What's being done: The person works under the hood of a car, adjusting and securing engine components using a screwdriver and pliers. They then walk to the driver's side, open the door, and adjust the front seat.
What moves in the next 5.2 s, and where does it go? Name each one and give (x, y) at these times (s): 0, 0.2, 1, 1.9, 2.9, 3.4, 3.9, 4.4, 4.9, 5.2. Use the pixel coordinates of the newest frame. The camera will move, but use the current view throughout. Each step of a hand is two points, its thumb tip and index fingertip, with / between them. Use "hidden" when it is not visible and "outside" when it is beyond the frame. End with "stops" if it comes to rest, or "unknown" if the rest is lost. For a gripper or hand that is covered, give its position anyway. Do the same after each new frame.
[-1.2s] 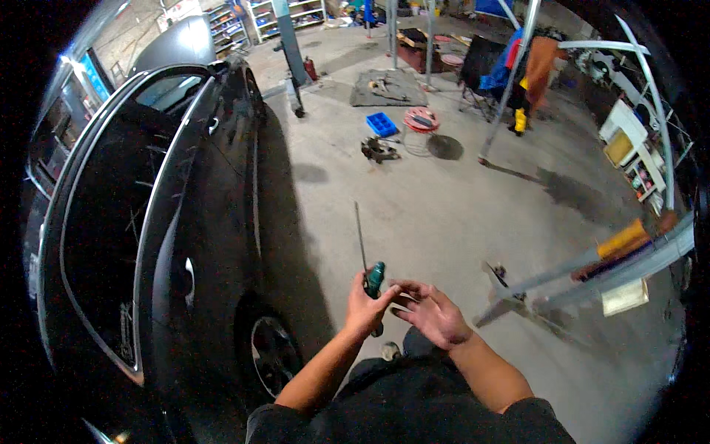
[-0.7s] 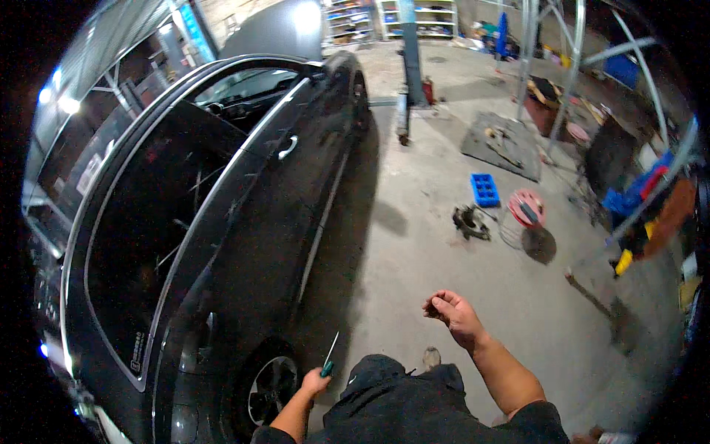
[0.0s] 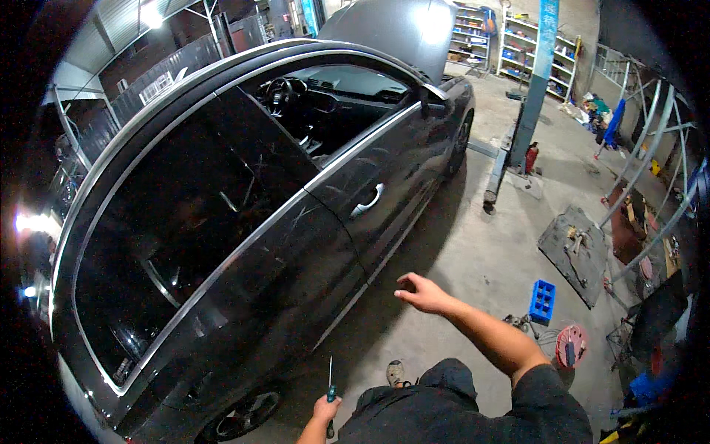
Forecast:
green-handled screwdriver: (331, 393) (327, 389) (395, 439) (370, 390) (400, 201) (404, 184) (396, 189) hidden hidden hidden
black car front door: (377, 183) (377, 183) (364, 188) (520, 183) (501, 176) stops
left hand: (340, 402)/(335, 404) (337, 397)/(333, 397) (389, 425)/(388, 429) (368, 401)/(365, 405) (411, 198)/(412, 202) (381, 189)/(371, 190) (332, 198)/(322, 192) (329, 185)/(320, 181) stops
right hand: (395, 293)/(400, 282) (372, 245)/(378, 234) (368, 226)/(365, 219) (562, 255)/(558, 255) (414, 224)/(412, 217) (408, 195)/(411, 198) (398, 193)/(397, 188) (379, 179)/(380, 172) (360, 198)/(361, 188) (356, 208)/(355, 196)

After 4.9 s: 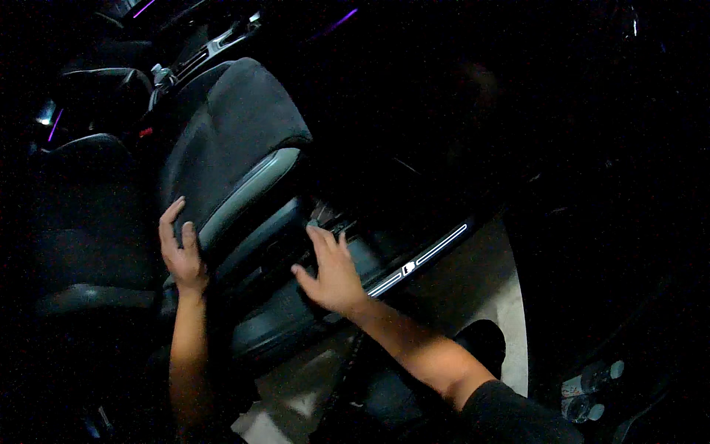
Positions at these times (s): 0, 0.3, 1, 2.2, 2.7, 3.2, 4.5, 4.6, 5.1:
left hand: (184, 221)/(179, 202) (200, 204)/(196, 189) (207, 231)/(188, 215) (246, 305)/(241, 300) (237, 312)/(232, 316) (230, 311)/(222, 313) (235, 315)/(225, 305) (234, 316)/(225, 305) (255, 326)/(245, 313)
right hand: (297, 266)/(310, 227) (279, 295)/(286, 251) (264, 306)/(255, 268) (268, 333)/(249, 296) (514, 358)/(536, 335) (507, 419)/(517, 412) (500, 402)/(492, 397) (498, 403)/(490, 397) outside/(552, 442)

